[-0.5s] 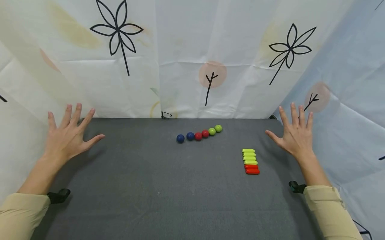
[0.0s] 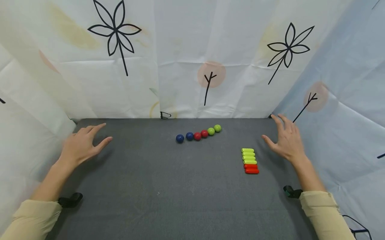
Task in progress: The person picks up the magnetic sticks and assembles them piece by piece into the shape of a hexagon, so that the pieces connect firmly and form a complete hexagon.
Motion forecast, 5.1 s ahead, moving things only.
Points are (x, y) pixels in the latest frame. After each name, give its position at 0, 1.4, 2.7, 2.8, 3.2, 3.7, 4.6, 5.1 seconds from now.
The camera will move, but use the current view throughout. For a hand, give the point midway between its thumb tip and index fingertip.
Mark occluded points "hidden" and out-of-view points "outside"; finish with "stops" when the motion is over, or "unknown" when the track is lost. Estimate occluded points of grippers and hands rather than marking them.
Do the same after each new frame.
blue magnetic ball: (180, 139) (180, 139) (182, 139) (181, 139) (179, 144) (176, 160) (167, 180) (167, 181)
left hand: (105, 133) (167, 145) (183, 138) (183, 138) (180, 144) (177, 161) (168, 181) (169, 183)
right hand: (267, 125) (251, 141) (250, 143) (251, 144) (251, 144) (250, 144) (251, 149) (250, 149)

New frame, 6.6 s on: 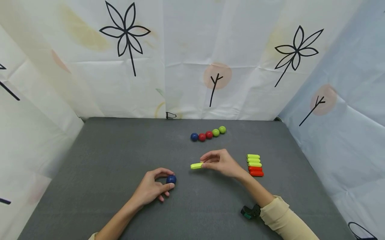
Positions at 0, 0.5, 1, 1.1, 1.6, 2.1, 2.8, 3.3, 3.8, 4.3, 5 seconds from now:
blue magnetic ball: (194, 137) (194, 137) (194, 137) (194, 137) (194, 137) (194, 137) (194, 136) (193, 136) (192, 140) (193, 157) (191, 173)
neon yellow magnetic stick: (197, 166) (182, 176) stops
left hand: (173, 181) (173, 181) (174, 178) (174, 177) (180, 178) stops
right hand: (201, 165) (185, 174) (184, 174) (183, 174) (183, 173) (191, 144) (193, 135) (192, 135) (192, 139) (192, 158) (191, 174)

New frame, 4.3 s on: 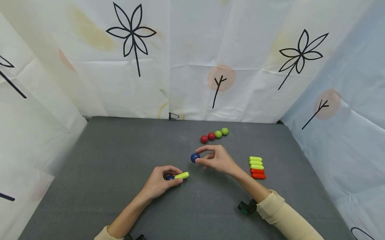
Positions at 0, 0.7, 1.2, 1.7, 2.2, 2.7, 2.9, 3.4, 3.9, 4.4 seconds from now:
blue magnetic ball: (196, 158) (194, 174) (192, 175) (189, 176) stops
neon yellow magnetic stick: (256, 159) (256, 159) (256, 159) (256, 159) (256, 159) (256, 159) (256, 159) (255, 158) (251, 154) (231, 156)
left hand: (182, 178) (183, 178) (189, 177) stops
right hand: (195, 158) (194, 174) (191, 176) (192, 175) (215, 161) (248, 153) (255, 154) (258, 158) (254, 154) (234, 157)

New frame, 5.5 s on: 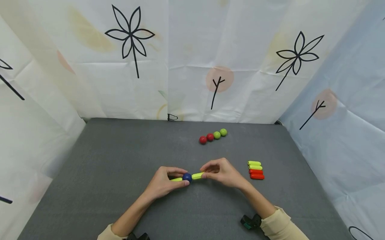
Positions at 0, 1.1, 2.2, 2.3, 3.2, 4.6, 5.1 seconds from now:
blue magnetic ball: (187, 178) (178, 179) (178, 180) (178, 180) (178, 180) (179, 177) hidden
red magnetic ball: (203, 140) (203, 140) (202, 141) (202, 142) (201, 150) (200, 176) (199, 175)
neon yellow magnetic stick: (177, 179) hidden hidden hidden hidden hidden (156, 183)
neon yellow magnetic stick: (198, 176) (191, 178) (191, 179) (191, 179) (191, 179) (188, 178) (187, 177)
left hand: (188, 179) (190, 181) (190, 182) (190, 182) (190, 181) (196, 179) (198, 178)
right hand: (201, 175) (197, 166) (202, 141) (202, 142) (201, 151) (201, 177) (201, 176)

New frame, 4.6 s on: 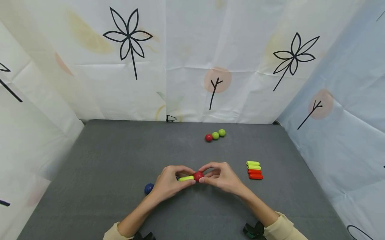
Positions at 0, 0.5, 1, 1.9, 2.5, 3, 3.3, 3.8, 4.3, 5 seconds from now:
blue magnetic ball: (149, 189) (148, 188) (148, 187) (148, 188) (147, 188) (147, 187) (147, 188) (146, 188) (140, 188) (137, 187)
red magnetic ball: (199, 177) (197, 176) (197, 177) (196, 177) (196, 177) (196, 177) (197, 177) (195, 177) (189, 178) (185, 178)
neon yellow magnetic stick: (253, 163) (253, 163) (253, 163) (252, 163) (245, 160) (222, 166) (210, 173) (206, 175) (201, 176) (197, 176)
right hand: (199, 177) (199, 176) (226, 161) (255, 163) (248, 161) (226, 167) (213, 173) (208, 175) (203, 176) (206, 146)

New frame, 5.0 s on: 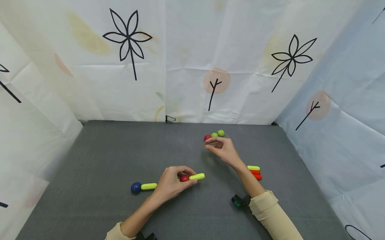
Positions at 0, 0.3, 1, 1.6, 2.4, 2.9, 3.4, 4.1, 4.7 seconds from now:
blue magnetic ball: (136, 188) (136, 188) (136, 187) (136, 188) (135, 187) (131, 187) (129, 186) stops
red magnetic ball: (208, 138) (207, 138) (209, 143) (208, 150) (208, 173) (205, 175) (203, 177) stops
neon yellow magnetic stick: (149, 187) (149, 187) (149, 186) (149, 187) (148, 186) (144, 186) (142, 186) stops
right hand: (205, 146) (207, 137) (207, 142) (208, 152) (207, 175) (204, 176) (204, 177) (234, 161) (255, 166)

